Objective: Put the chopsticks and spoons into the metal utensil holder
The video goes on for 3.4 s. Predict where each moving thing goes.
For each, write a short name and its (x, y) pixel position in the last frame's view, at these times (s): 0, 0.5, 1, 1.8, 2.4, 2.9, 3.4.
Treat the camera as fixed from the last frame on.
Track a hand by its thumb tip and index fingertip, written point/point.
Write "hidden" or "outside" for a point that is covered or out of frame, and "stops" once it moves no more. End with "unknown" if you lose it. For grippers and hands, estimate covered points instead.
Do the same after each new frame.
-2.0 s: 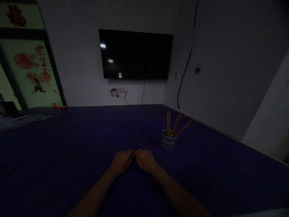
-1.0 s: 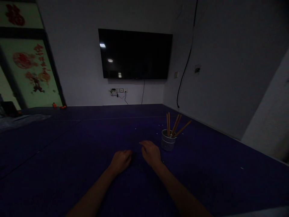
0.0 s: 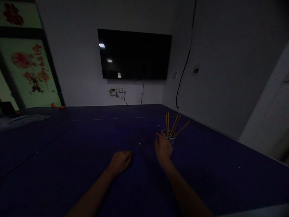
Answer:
metal utensil holder: (168, 140) (168, 139) (167, 139) (157, 136) (130, 147) (123, 144) (122, 144)
bundle of wooden chopsticks: (173, 128) (171, 126) (169, 125) (157, 124) (126, 134) (119, 132) (118, 132)
bunch of white and metal spoons: hidden hidden hidden hidden (139, 143) (131, 136) (131, 136)
left hand: (130, 157)/(130, 159) (131, 157)/(130, 159) (130, 157)/(130, 159) (131, 154)/(131, 153) unknown
right hand: (158, 139)/(157, 134) (160, 139)/(158, 135) (161, 139)/(158, 136) (155, 142)/(149, 139) (133, 153)/(125, 155) (130, 153)/(128, 153) (127, 156)/(127, 148)

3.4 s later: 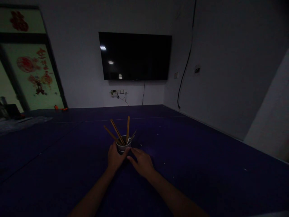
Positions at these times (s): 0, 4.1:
metal utensil holder: (124, 145) (100, 141)
bundle of wooden chopsticks: (120, 134) (97, 125)
bunch of white and metal spoons: (132, 137) (104, 128)
left hand: (127, 148)/(120, 141) (105, 128)/(92, 124)

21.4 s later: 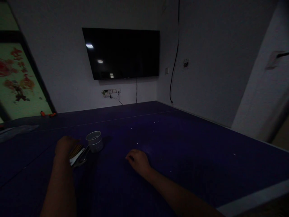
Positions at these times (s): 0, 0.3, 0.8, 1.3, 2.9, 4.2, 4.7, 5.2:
bundle of wooden chopsticks: (75, 151) (75, 151) (75, 151) (75, 151) (75, 151) (68, 158) (69, 156) (70, 156)
left hand: (79, 141)/(74, 146) (94, 122)/(94, 130) (130, 157)/(127, 165) (131, 158)/(128, 165) (66, 167)/(62, 167) (68, 166)/(65, 165) (69, 165)/(65, 164) (69, 164)/(67, 163)
right hand: (127, 158)/(126, 159) (126, 158)/(130, 158) (137, 150)/(138, 156) (136, 151)/(138, 157) stops

